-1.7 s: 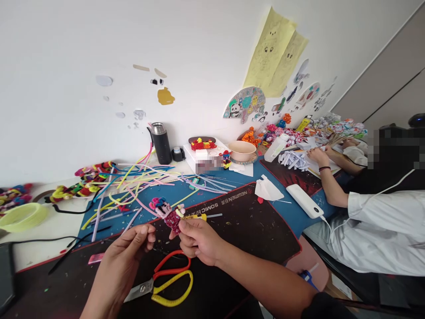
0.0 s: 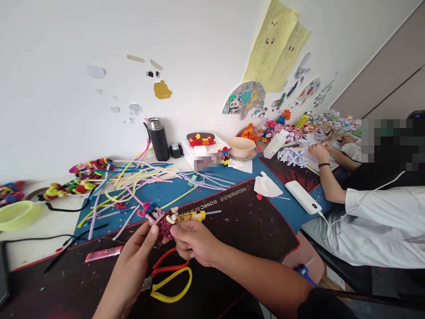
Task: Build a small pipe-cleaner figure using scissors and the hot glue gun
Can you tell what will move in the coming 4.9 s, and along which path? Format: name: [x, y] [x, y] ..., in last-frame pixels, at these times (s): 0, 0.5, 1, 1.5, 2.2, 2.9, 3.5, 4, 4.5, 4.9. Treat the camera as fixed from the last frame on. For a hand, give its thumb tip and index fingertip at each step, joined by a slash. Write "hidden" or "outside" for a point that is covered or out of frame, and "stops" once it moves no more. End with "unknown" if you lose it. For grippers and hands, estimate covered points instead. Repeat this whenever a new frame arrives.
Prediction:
magenta pipe-cleaner doll with blue headdress: [160, 222] [158, 225] [160, 225] [158, 226] [152, 228] [151, 230] [148, 232] [153, 226] [156, 219] [156, 215]
left hand: [159, 224]/[165, 221] [153, 228]/[162, 222] [162, 232]/[166, 221] [159, 234]/[162, 223] [154, 241]/[158, 225] [153, 235]/[154, 237] [156, 244]/[160, 228] [157, 240]/[163, 230] [157, 234]/[162, 226] [159, 229]/[162, 223]
right hand: [171, 226]/[168, 244] [170, 229]/[167, 246] [171, 232]/[173, 248] [171, 233]/[164, 253] [164, 236]/[170, 251] [162, 238]/[154, 262] [156, 243]/[166, 252] [155, 246]/[158, 248] [156, 239]/[156, 239] [157, 234]/[153, 235]

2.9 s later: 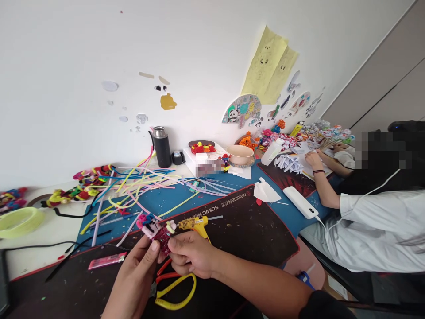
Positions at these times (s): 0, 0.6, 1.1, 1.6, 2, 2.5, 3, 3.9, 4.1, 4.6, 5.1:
magenta pipe-cleaner doll with blue headdress: [159, 233] [155, 236] [159, 230] [162, 223] [162, 220] [155, 222] [160, 222] [160, 221] [160, 221] [159, 220] [152, 223]
left hand: [161, 237]/[161, 240] [162, 247]/[164, 233] [163, 243]/[168, 235] [164, 237]/[167, 231] [165, 233]/[166, 228] [160, 230]/[161, 232] [163, 231]/[164, 233] [168, 230]/[163, 230] [171, 233]/[163, 231] [168, 230]/[164, 230] [157, 231]/[157, 229]
right hand: [170, 240]/[161, 265] [165, 245]/[172, 255] [164, 248]/[163, 252] [164, 241]/[162, 244] [165, 237]/[159, 239] [183, 219]/[177, 229] [183, 215]/[180, 221] [169, 228]/[170, 232] [169, 229]/[170, 232] [169, 230]/[169, 233] [173, 230]/[171, 233]

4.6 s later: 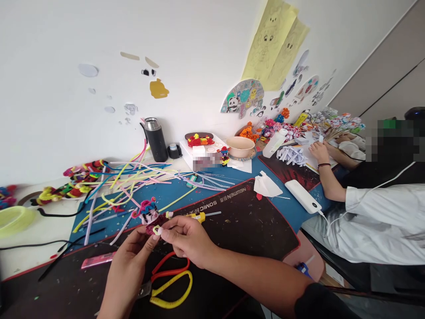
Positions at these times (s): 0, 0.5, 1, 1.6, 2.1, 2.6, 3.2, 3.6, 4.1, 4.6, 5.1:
left hand: [161, 230]/[158, 228] [148, 231]/[151, 227] [156, 233]/[156, 224] [154, 230]/[142, 227] [150, 231]/[143, 230] [147, 234]/[142, 233] [151, 235]/[143, 232] [152, 236]/[143, 230] [153, 236]/[139, 232] [153, 235]/[143, 236] [152, 237]/[142, 238]
right hand: [160, 232]/[163, 233] [163, 232]/[165, 232] [160, 232]/[162, 235] [159, 231]/[161, 234] [160, 233]/[160, 235] [159, 235]/[160, 237] [158, 235]/[159, 237] [156, 237]/[156, 238] [155, 239]/[155, 238] [154, 242]/[157, 243] [154, 243]/[157, 246]

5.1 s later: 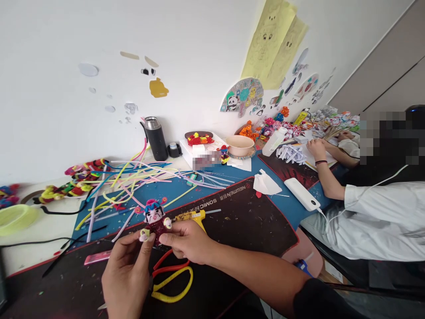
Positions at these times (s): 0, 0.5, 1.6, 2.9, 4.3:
right hand: [155, 239]/[158, 242] [154, 239]/[157, 240] [155, 237]/[160, 239] [152, 236]/[156, 239] [164, 219]/[169, 223]

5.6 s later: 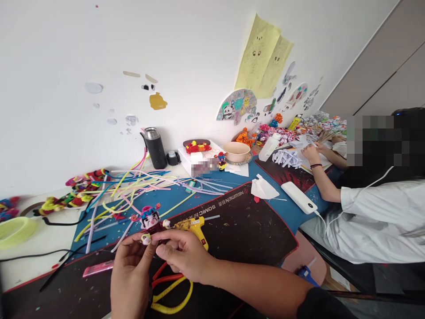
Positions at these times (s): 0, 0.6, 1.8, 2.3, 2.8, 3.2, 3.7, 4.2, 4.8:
magenta pipe-cleaner doll with blue headdress: [152, 226] [132, 221] [164, 195] [166, 197] [171, 197] [171, 198] [171, 197] [165, 196] [157, 197]
left hand: [156, 236]/[144, 237] [135, 230]/[123, 231] [168, 202]/[153, 202] [169, 200]/[156, 199] [174, 200]/[163, 198] [174, 198]/[164, 198] [176, 202]/[163, 198] [166, 204]/[156, 198] [163, 210]/[144, 205]
right hand: [154, 250]/[146, 245] [191, 230]/[182, 240] [220, 220]/[213, 233] [218, 222]/[211, 234] [216, 223]/[210, 235] [215, 224]/[208, 237] [214, 225]/[207, 239] [217, 223]/[210, 235] [176, 212]/[174, 215]

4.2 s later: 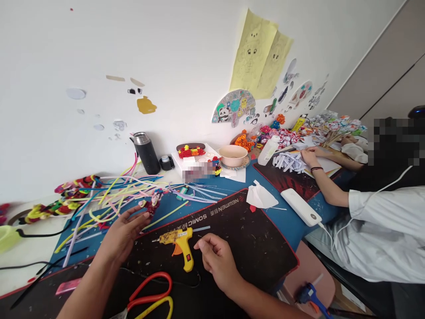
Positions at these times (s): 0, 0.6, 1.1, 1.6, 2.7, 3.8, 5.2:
magenta pipe-cleaner doll with blue headdress: [152, 205] [136, 208] [143, 211] [145, 213] [149, 214] [144, 207] [160, 204]
left hand: [151, 214]/[142, 207] [141, 223]/[124, 217] [146, 227]/[131, 216] [133, 227]/[138, 217] [141, 228]/[142, 217] [143, 216]/[135, 209] [138, 217]/[135, 214]
right hand: [200, 239]/[196, 250] [152, 227]/[156, 228] [138, 228]/[147, 226] [143, 227]/[153, 226] [148, 229]/[156, 227] [192, 222]/[190, 229] [201, 238]/[197, 246]

